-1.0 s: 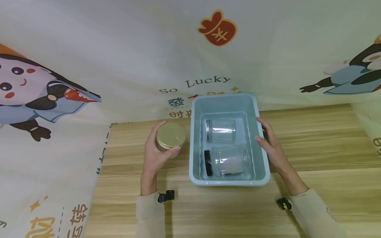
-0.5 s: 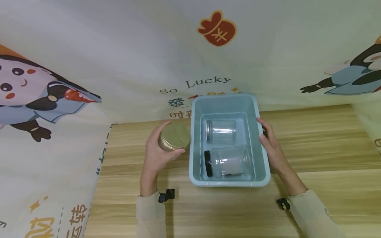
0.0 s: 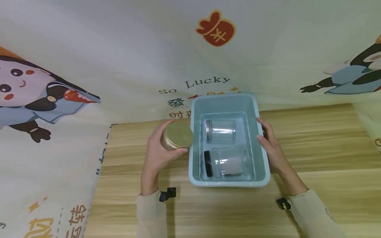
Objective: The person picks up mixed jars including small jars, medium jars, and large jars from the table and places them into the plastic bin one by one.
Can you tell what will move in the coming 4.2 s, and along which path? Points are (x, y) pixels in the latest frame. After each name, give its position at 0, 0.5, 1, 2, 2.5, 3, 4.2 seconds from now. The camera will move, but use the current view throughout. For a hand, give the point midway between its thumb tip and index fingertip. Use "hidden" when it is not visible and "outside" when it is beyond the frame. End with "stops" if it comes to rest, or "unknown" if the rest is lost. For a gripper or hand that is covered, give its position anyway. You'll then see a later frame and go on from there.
clear jar with gold lid: (177, 136) (179, 135) (184, 133) (193, 129) (202, 127) (206, 127) (217, 130)
left hand: (178, 134) (181, 133) (186, 131) (194, 127) (201, 126) (205, 127) (217, 131)

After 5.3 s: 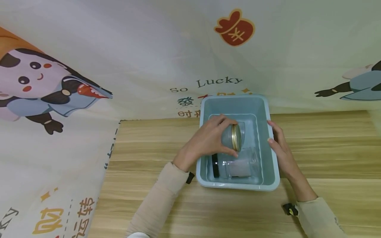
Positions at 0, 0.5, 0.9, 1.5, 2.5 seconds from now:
left hand: (230, 139) (231, 138) (232, 137) (231, 137) (218, 136)

